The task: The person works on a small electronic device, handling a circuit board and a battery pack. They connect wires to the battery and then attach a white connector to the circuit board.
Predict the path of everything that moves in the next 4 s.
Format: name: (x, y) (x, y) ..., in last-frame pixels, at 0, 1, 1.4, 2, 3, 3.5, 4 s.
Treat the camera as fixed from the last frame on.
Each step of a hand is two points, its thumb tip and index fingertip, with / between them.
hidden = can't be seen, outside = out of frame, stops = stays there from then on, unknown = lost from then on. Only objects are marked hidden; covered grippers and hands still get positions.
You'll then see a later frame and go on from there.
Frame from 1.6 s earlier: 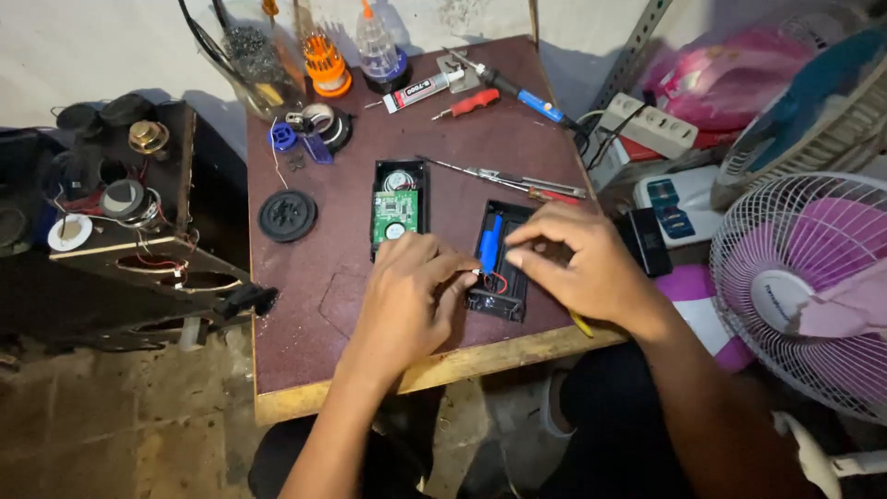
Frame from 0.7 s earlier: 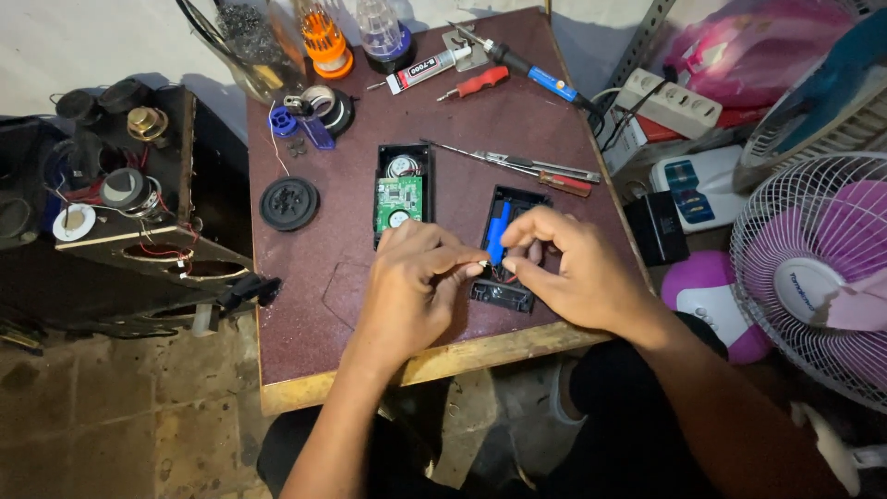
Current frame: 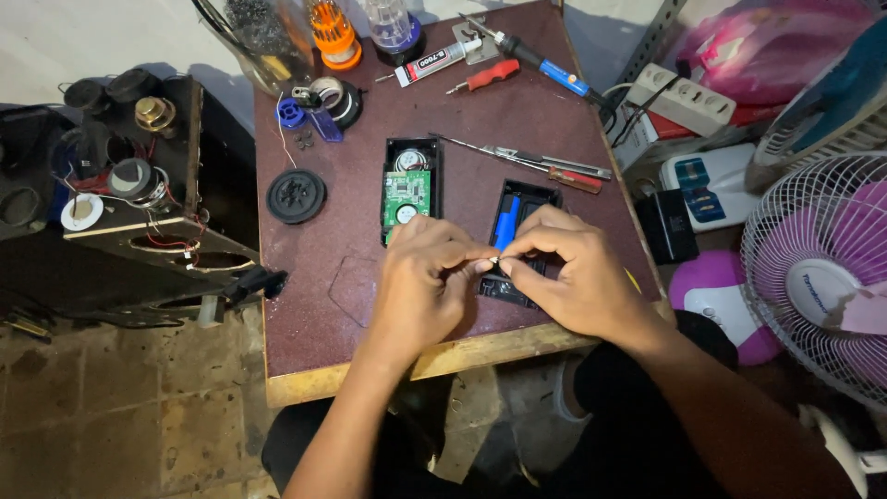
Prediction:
right hand: (505, 265)/(500, 260) (505, 260)/(502, 260) (507, 263)/(507, 267) (507, 264)/(508, 262) (504, 254)/(502, 259) (504, 256)/(502, 261) (514, 247)/(511, 258)

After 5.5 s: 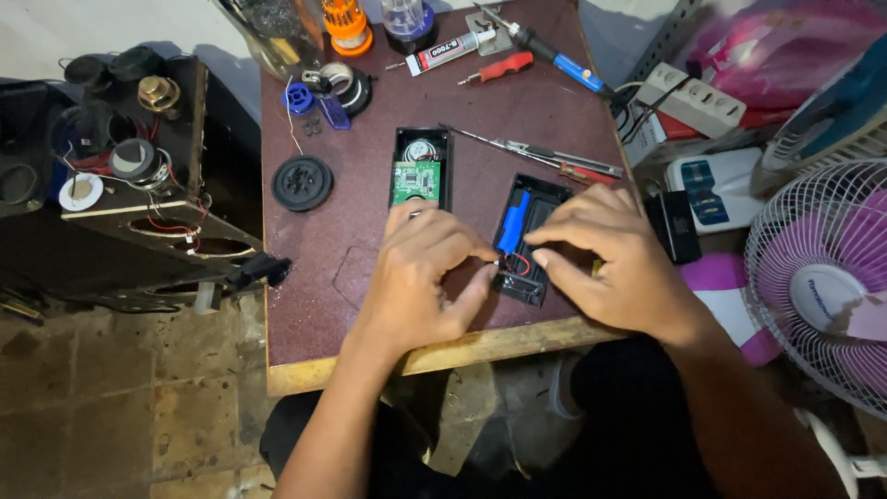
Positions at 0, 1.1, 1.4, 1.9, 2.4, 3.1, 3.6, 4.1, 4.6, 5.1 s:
left hand: (495, 267)/(491, 262) (508, 284)/(506, 267) (511, 279)/(508, 270) (499, 268)/(505, 266) (500, 275)/(506, 267) (485, 246)/(494, 236) (500, 269)/(505, 246) (503, 270)/(502, 250) (504, 264)/(506, 253) (499, 259)/(498, 249)
right hand: (540, 250)/(527, 243) (515, 264)/(509, 269) (515, 266)/(511, 270) (515, 270)/(515, 270) (516, 273)/(521, 273) (527, 278)/(523, 281) (531, 287)/(527, 288) stops

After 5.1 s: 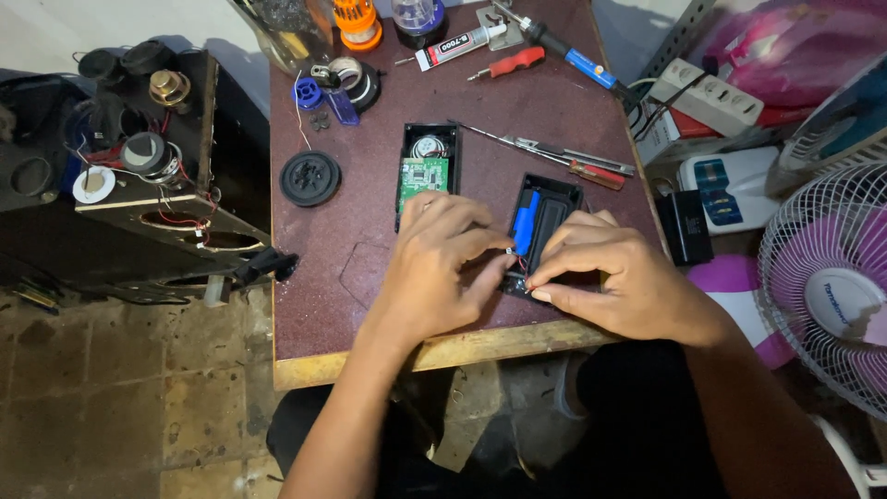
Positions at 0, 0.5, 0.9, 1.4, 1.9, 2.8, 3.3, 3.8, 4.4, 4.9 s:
small white connector: (509, 251) (498, 258) (494, 260) (497, 267) (365, 199) (398, 217) (394, 214) (410, 225) (436, 236) (469, 252)
red and black battery wires: (523, 272) (529, 275) (531, 273) (520, 275) (518, 268) (512, 260) stops
left hand: (507, 258)/(507, 248) (500, 268)/(506, 255) (501, 272)/(503, 258) (505, 273)/(500, 265) (380, 209)/(365, 201) (407, 219)/(398, 218) (406, 219)/(394, 217) (420, 231)/(411, 221) (449, 244)/(435, 244) (479, 259)/(469, 254)
right hand: (541, 290)/(530, 291) (536, 289)/(530, 283) (533, 282)/(526, 274) (531, 287)/(528, 283) (532, 282)/(530, 280) (525, 274)/(535, 273) (523, 271)/(530, 266) (523, 270)/(526, 264) (522, 265)/(524, 261) (528, 264)/(525, 234)

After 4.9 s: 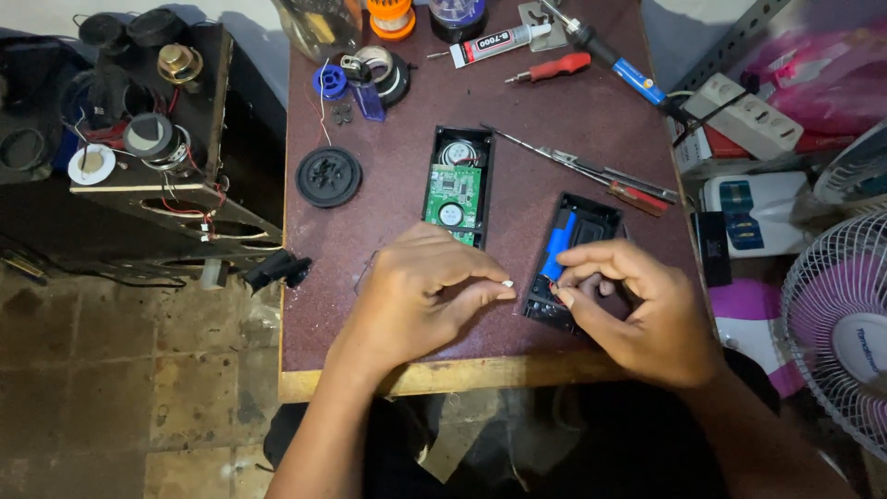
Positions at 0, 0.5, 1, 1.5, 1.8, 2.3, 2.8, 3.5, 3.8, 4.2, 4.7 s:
small white connector: (507, 283) (510, 292) (515, 306) (570, 325) (575, 326) (588, 332) (577, 327) (609, 264) (588, 245) (565, 226) (535, 200)
left hand: (517, 292)/(507, 286) (517, 293)/(510, 292) (524, 308)/(515, 304) (566, 321)/(565, 325) (576, 324)/(575, 313) (582, 342)/(582, 330) (576, 333)/(577, 329) (567, 302)/(561, 282) (578, 305)/(592, 301) (570, 310)/(587, 320) (392, 180)/(394, 177)
right hand: (562, 294)/(561, 261) (572, 295)/(563, 263) (589, 289)/(595, 272) (563, 324)/(579, 311) (580, 334)/(585, 320) (593, 331)/(577, 323) (586, 320)/(568, 314) (620, 264)/(608, 270) (580, 294)/(574, 299) (583, 304)/(571, 309) (542, 202)/(532, 200)

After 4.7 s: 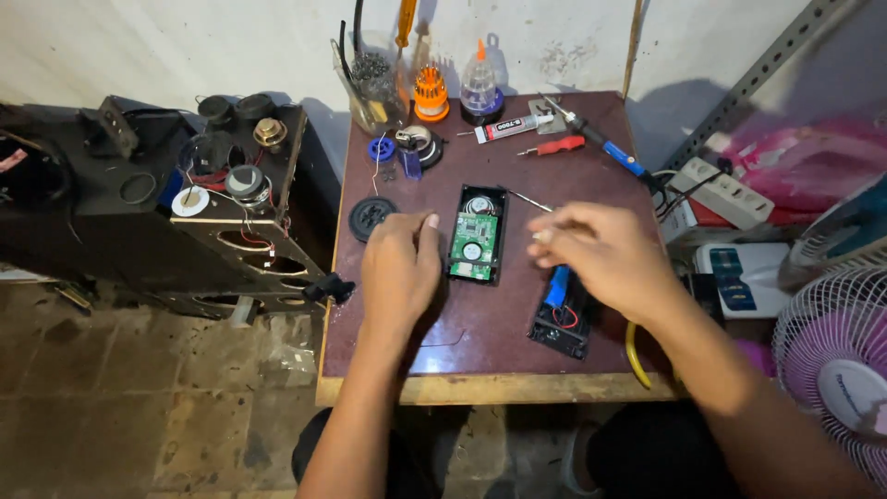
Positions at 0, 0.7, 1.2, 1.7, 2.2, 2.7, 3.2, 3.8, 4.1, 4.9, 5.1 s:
small white connector: (541, 237) (499, 227) (518, 222) (557, 265) (570, 292) (551, 306) (550, 314) (561, 312) (562, 316) (560, 325) (559, 326)
black speaker housing with green circuit board: (477, 234) (478, 231) (487, 202) (497, 225) (501, 249) (491, 259) (488, 246) (485, 249) (486, 253) (483, 262) (483, 262)
left hand: (430, 218)/(430, 218) (453, 227)/(454, 246) (461, 224)/(446, 181) (472, 278)/(489, 216) (475, 306)/(490, 247) (471, 322)/(488, 264) (464, 303)/(488, 248) (461, 300)/(485, 248) (462, 298)/(488, 246) (457, 315)/(491, 255) (457, 322)/(495, 259)
right hand: (546, 238)/(538, 238) (508, 228)/(498, 230) (526, 220)/(521, 220) (569, 270)/(559, 266) (573, 297)/(572, 282) (552, 316)/(559, 295) (548, 323)/(559, 304) (559, 319)/(569, 303) (559, 321)/(570, 305) (560, 337)/(571, 311) (559, 338)/(570, 313)

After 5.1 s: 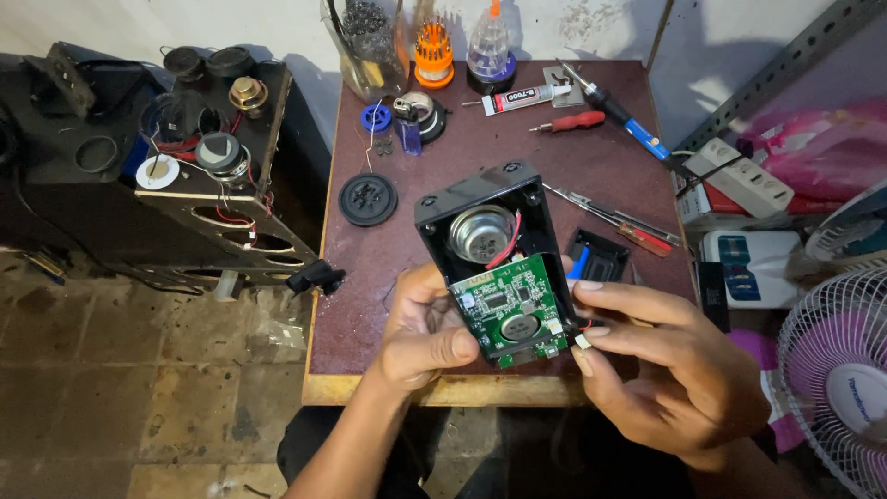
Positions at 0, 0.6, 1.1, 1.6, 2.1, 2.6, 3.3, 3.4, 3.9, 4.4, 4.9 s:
small white connector: (582, 341) (581, 343) (581, 338) (580, 337) (577, 339) (574, 340) (581, 327) (582, 327) (583, 320) (585, 334) (583, 336)
left hand: (468, 343)/(512, 264) (469, 339)/(510, 265) (425, 275)/(447, 243) (455, 292)/(481, 241) (470, 335)/(497, 267) (469, 339)/(518, 254) (433, 273)/(461, 236) (430, 276)/(458, 239) (429, 282)/(457, 246) stops
right hand: (580, 354)/(597, 330) (581, 357)/(598, 330) (579, 348)/(596, 326) (580, 348)/(596, 327) (577, 353)/(594, 329) (575, 353)/(590, 329) (580, 330)/(592, 320) (580, 328)/(592, 319) (579, 323)/(596, 313) (582, 339)/(596, 323) (578, 345)/(595, 326)

